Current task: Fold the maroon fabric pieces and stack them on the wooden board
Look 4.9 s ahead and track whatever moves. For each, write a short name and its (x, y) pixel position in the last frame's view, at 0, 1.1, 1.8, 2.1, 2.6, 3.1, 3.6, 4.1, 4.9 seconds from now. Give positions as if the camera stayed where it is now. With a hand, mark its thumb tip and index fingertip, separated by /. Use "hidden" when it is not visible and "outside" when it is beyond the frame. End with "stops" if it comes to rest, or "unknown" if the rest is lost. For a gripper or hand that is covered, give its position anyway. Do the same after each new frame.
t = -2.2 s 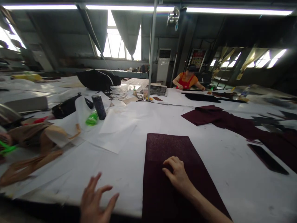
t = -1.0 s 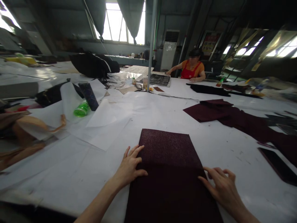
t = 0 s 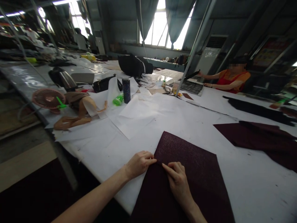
maroon fabric piece: (184, 181) (185, 180) (183, 185) (185, 188) (185, 191) (187, 196) (191, 198) (191, 196) (198, 195)
left hand: (153, 161)/(157, 162) (153, 165)/(156, 164) (155, 173)/(163, 165) (156, 174)/(165, 166) (161, 177)/(171, 169) (168, 182)/(177, 174) (175, 186)/(188, 181) (183, 192)/(195, 186) (199, 201)/(213, 196)
right hand: (170, 170)/(162, 164) (169, 172)/(161, 166) (172, 174)/(165, 167) (178, 177)/(169, 170) (182, 180)/(174, 173) (193, 187)/(184, 180) (203, 193)/(194, 186) (217, 202)/(207, 196) (234, 213)/(223, 206)

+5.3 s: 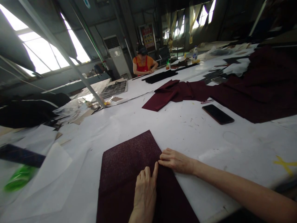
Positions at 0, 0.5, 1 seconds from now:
maroon fabric piece: (140, 181) (136, 188) (132, 193)
left hand: (147, 180)/(156, 163) (149, 179)/(155, 163) (101, 216)/(101, 201)
right hand: (163, 164)/(160, 164) (163, 166)/(154, 164) (157, 171)/(153, 171)

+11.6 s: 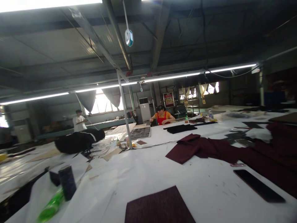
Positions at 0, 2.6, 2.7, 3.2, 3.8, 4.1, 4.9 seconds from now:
maroon fabric piece: (158, 209) (158, 209) outside outside outside outside outside

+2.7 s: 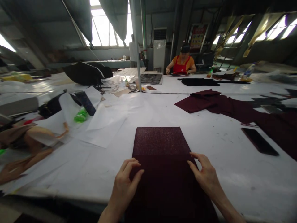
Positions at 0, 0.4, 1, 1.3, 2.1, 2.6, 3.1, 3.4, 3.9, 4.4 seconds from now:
maroon fabric piece: (163, 175) (164, 167) (164, 161) (165, 161) (163, 165) (163, 161) (163, 160) (163, 161) (163, 159) (163, 158)
left hand: (141, 170)/(140, 167) (142, 160)/(142, 152) (142, 163)/(144, 153) (135, 163)/(130, 157) (138, 164)/(139, 168) (137, 164)/(138, 167) (137, 166)/(137, 170) (137, 163)/(139, 162) (135, 158)/(136, 156) (132, 160)/(137, 156)
right hand: (189, 161)/(190, 155) (152, 156)/(151, 154) (149, 157)/(148, 159) (149, 157)/(148, 159) (165, 159)/(162, 154) (149, 159)/(139, 149) (143, 160)/(139, 162) (147, 150)/(144, 148) (143, 157)/(139, 156) (144, 157)/(137, 155)

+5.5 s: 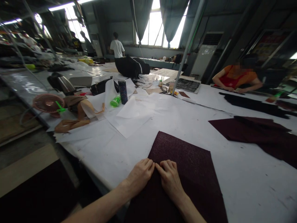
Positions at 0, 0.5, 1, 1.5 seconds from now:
maroon fabric piece: (178, 180) (179, 184) (180, 189) (183, 195)
left hand: (150, 170)/(155, 167) (151, 172)/(159, 165) (157, 175)/(166, 167) (164, 180)/(174, 172)
right hand: (161, 170)/(154, 164) (168, 173)/(160, 166) (178, 177)/(169, 172) (188, 184)/(179, 178)

